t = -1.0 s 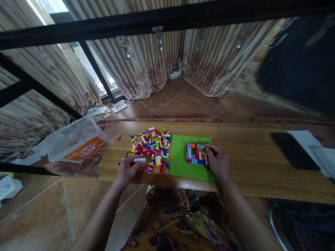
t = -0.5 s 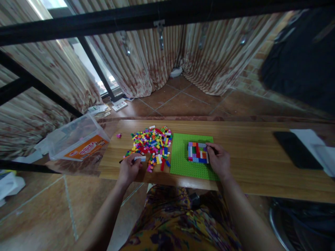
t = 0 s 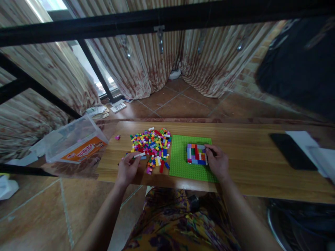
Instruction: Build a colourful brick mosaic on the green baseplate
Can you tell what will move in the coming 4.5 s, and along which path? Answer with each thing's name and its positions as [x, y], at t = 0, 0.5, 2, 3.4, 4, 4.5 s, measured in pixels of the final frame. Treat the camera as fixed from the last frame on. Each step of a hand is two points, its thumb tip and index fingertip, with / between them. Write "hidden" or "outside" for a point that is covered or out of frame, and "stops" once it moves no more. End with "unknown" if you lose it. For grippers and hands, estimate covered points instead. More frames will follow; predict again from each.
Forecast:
long white brick: [139, 155] [157, 171] [156, 164] [208, 148] [205, 149] [205, 151]
left hand: [141, 156]/[141, 154] [157, 172]/[158, 173] [156, 165]/[158, 164] [181, 171]/[184, 169] stops

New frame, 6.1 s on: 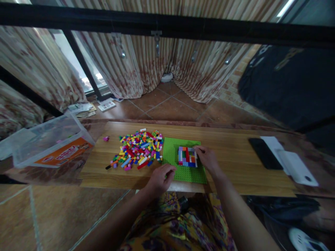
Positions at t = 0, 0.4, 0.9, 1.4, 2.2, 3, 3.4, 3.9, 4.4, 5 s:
long white brick: [195, 153] [194, 154] [194, 154] [194, 156] hidden hidden [194, 147] stops
small pink brick: [106, 138] [106, 138] [106, 138] [106, 138] [106, 138] [105, 139] [105, 140] [114, 141] [168, 157] [171, 159]
left hand: [174, 174]/[177, 174] [173, 174]/[178, 174] [173, 175]/[178, 174] [171, 174]/[175, 174] [172, 174]/[176, 175] [114, 142]/[112, 139] [109, 141]/[105, 137] [115, 142]/[115, 142] [169, 159]/[167, 158] [172, 161]/[172, 162]
right hand: [195, 148]/[191, 150] [196, 149]/[192, 150] [197, 151]/[194, 151] [195, 148]/[193, 153] [192, 141]/[193, 150] [188, 135]/[189, 142] [195, 133]/[191, 140] [201, 143]/[196, 149] [171, 158]/[168, 156] [175, 159]/[172, 160]

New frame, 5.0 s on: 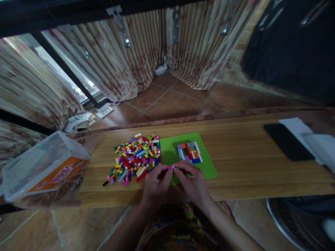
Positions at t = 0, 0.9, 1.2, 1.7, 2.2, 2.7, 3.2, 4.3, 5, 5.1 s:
small pink brick: [171, 167] [176, 172] [176, 171] [177, 171] [178, 172] [177, 174] hidden [155, 180] stops
dark blue brick: hidden hidden hidden hidden hidden hidden hidden [181, 154] [194, 149] [194, 149]
left hand: [172, 171]/[173, 171] [176, 174]/[178, 175] [177, 175]/[178, 176] [178, 174]/[179, 176] [178, 175]/[180, 176] [178, 176]/[180, 177] [162, 189]/[164, 187] [155, 184]/[156, 182] stops
right hand: [175, 169]/[171, 169] [192, 148]/[191, 149] [192, 147]/[191, 149] [191, 147]/[191, 150] [191, 147]/[190, 150] [191, 157]/[188, 156] [169, 165]/[166, 163] [180, 158]/[181, 151] [194, 152]/[193, 146] [194, 152]/[194, 146]

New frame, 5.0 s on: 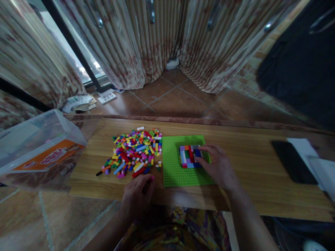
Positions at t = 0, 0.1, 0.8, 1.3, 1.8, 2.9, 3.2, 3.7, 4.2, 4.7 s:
small pink brick: [152, 177] [153, 177] [153, 177] [152, 177] [152, 176] [154, 171] stops
tiny white brick: [160, 165] [160, 165] [160, 165] [160, 165] [160, 165] [159, 164] [172, 164] [197, 150] [193, 150] [196, 151]
right hand: [198, 156]/[197, 150] [198, 156]/[198, 150] [199, 148]/[199, 149] [198, 148]/[197, 148] [196, 168]/[192, 164] [160, 165]/[158, 166] [173, 163]/[170, 162] [199, 151]/[194, 150] [197, 150]/[192, 154] [198, 151]/[195, 150]

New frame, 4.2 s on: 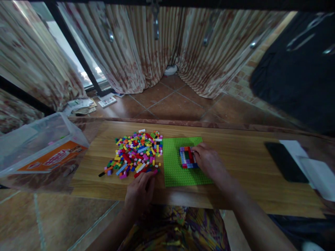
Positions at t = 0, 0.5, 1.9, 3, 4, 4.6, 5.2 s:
tiny cream brick: [160, 164] [160, 164] [160, 164] [170, 165] [194, 154] [194, 155] hidden
right hand: [196, 151]/[192, 155] [197, 152]/[194, 151] [201, 152]/[199, 153] [172, 166]/[170, 167] [196, 154]/[194, 153] [195, 154]/[194, 153] [196, 156]/[196, 154]

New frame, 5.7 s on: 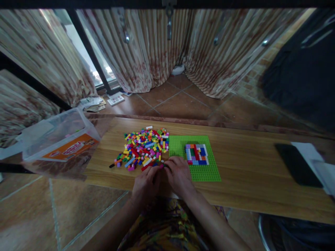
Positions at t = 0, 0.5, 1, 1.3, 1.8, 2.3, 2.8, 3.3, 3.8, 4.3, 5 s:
tiny cream brick: [163, 161] [163, 161] [197, 155] [207, 153] [199, 151] [199, 150] hidden hidden hidden hidden hidden
right hand: [166, 168]/[163, 165] [168, 166]/[164, 165] [198, 159]/[194, 155] [209, 155]/[206, 152] [200, 153]/[198, 151] [202, 153]/[200, 151] [201, 154]/[203, 150] [175, 162]/[170, 161] [162, 161]/[160, 163] [162, 165]/[160, 169] [163, 168]/[160, 170]

